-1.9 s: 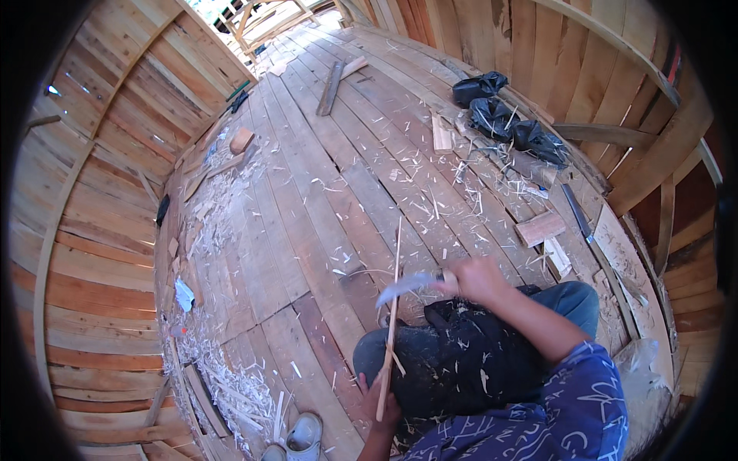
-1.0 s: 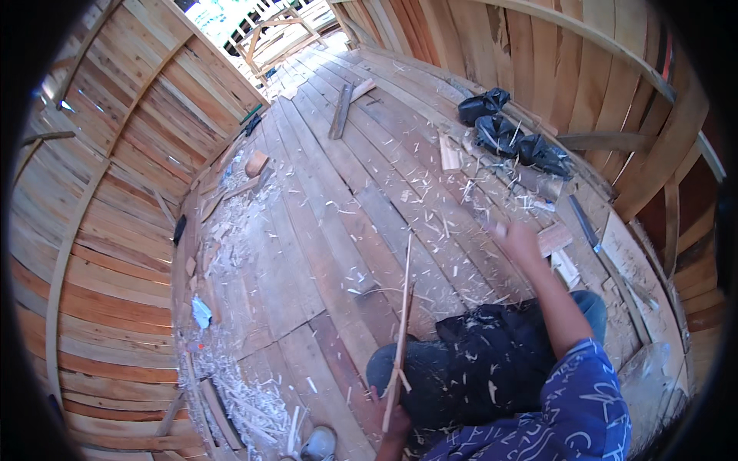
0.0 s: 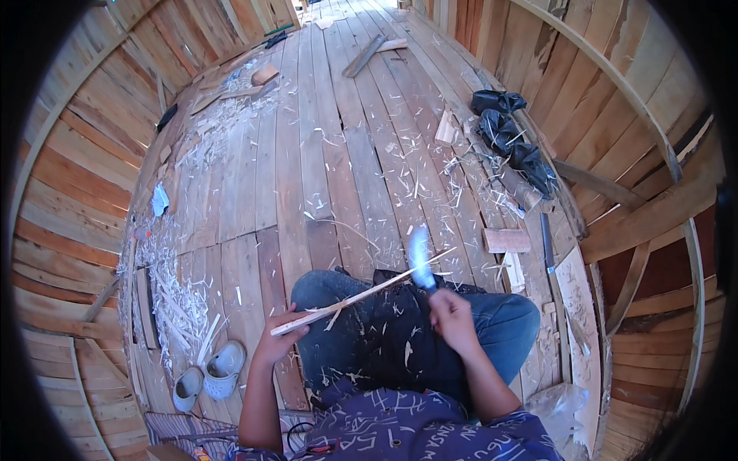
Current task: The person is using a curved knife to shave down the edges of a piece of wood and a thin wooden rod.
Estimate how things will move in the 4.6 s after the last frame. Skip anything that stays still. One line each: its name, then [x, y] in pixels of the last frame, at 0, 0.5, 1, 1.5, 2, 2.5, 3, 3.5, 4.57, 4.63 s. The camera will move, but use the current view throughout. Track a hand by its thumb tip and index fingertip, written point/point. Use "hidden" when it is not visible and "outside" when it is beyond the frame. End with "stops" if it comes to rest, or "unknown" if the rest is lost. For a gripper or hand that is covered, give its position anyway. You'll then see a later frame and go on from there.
curved knife with wooden handle: [426, 277] [417, 272] [393, 289] [402, 294] [423, 277] [410, 284] [408, 279] [394, 288] [432, 257] [392, 283]
left hand: [309, 330]/[311, 316] [302, 326]/[295, 308] [302, 330]/[293, 309] [303, 333]/[292, 310] [303, 331]/[303, 319] [304, 333]/[300, 317] [304, 334]/[294, 313] stops
right hand: [431, 298]/[426, 305] [424, 296]/[419, 302] [413, 305]/[411, 308] [416, 314]/[416, 312] [436, 296]/[434, 300] [423, 300]/[420, 303] [421, 295]/[418, 297] [407, 311]/[407, 314] [421, 288]/[416, 296] [416, 294]/[412, 304]

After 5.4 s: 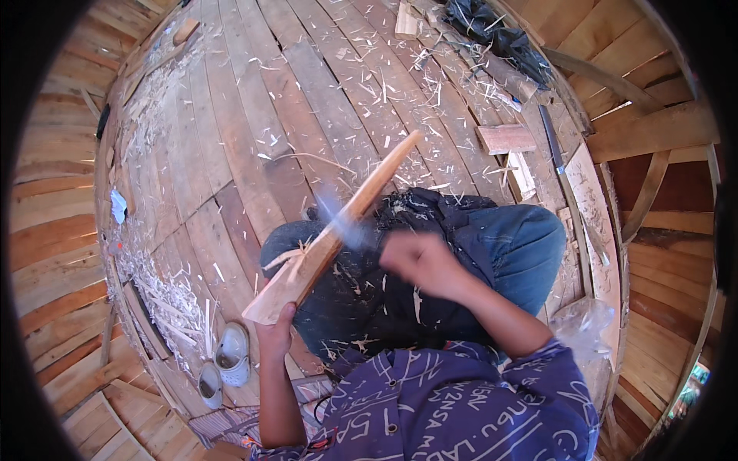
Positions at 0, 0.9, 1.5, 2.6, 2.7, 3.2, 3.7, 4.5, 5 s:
curved knife with wooden handle: [356, 235] [410, 184] [358, 249] [356, 250] [414, 192] [371, 224] [353, 247] [389, 201] [387, 204]
right hand: [386, 252]/[387, 257] [416, 212]/[411, 222] [389, 245]/[381, 264] [390, 251]/[375, 282] [425, 218]/[410, 231] [392, 241]/[381, 258] [382, 257]/[381, 270] [404, 226]/[393, 236] [400, 230]/[393, 240]

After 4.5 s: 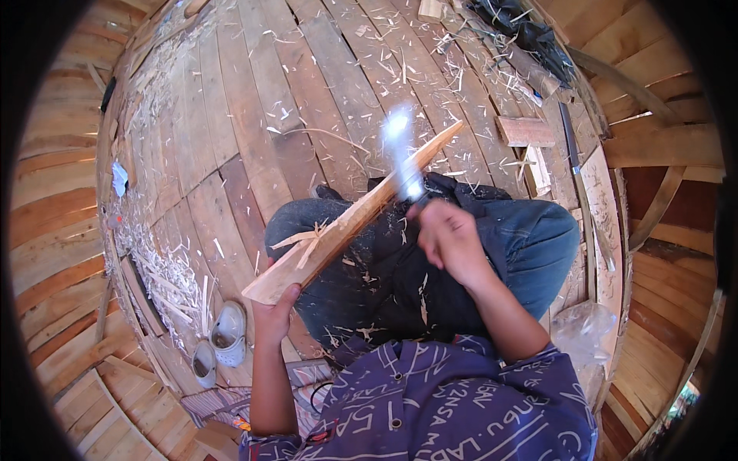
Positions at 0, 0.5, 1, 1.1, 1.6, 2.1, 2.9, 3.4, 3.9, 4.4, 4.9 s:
curved knife with wooden handle: [412, 183] [409, 186] [401, 204] [461, 167] [489, 207] [432, 251] [480, 192] [425, 244] [410, 253] [400, 249] [400, 244]
tapered piece of wood: [352, 219] [353, 218] [359, 223] [363, 225] [392, 229] [386, 233] [389, 232] [390, 236] [384, 228] [380, 228] [377, 225]
left hand: [297, 285]/[272, 258] [298, 285]/[274, 259] [297, 287]/[277, 259] [299, 290]/[286, 264] [315, 299]/[319, 288] [319, 297]/[317, 288] [318, 296]/[320, 288] [319, 297]/[319, 287] [321, 293]/[321, 279] stops
right hand: [425, 210]/[412, 221] [420, 214]/[412, 224] [421, 231]/[414, 237] [463, 197]/[451, 197] [480, 249]/[469, 252] [458, 266]/[445, 283] [482, 226]/[469, 229] [451, 257]/[435, 280] [434, 275]/[422, 287] [425, 269]/[416, 280] [432, 253]/[417, 273]

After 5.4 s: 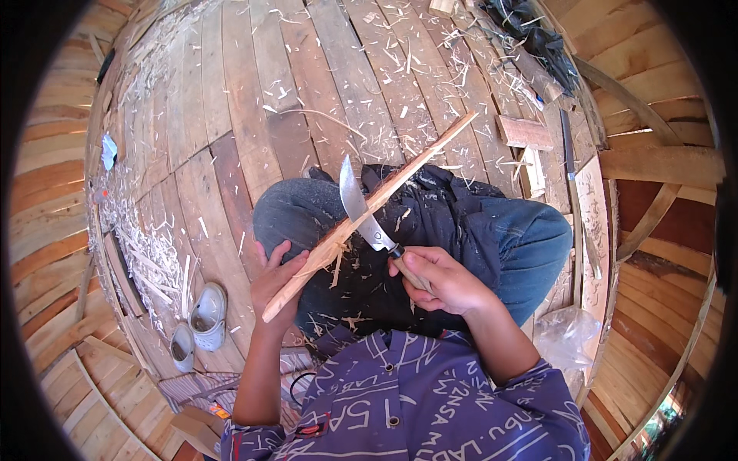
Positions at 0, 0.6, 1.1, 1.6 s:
curved knife with wooden handle: [377, 235] [400, 201] [361, 226] [358, 227]
tapered piece of wood: [364, 210] [357, 203] [348, 195] [348, 188]
right hand: [406, 251]/[392, 277] [419, 237]/[405, 249] [393, 244]/[385, 263] [373, 263]/[376, 272]

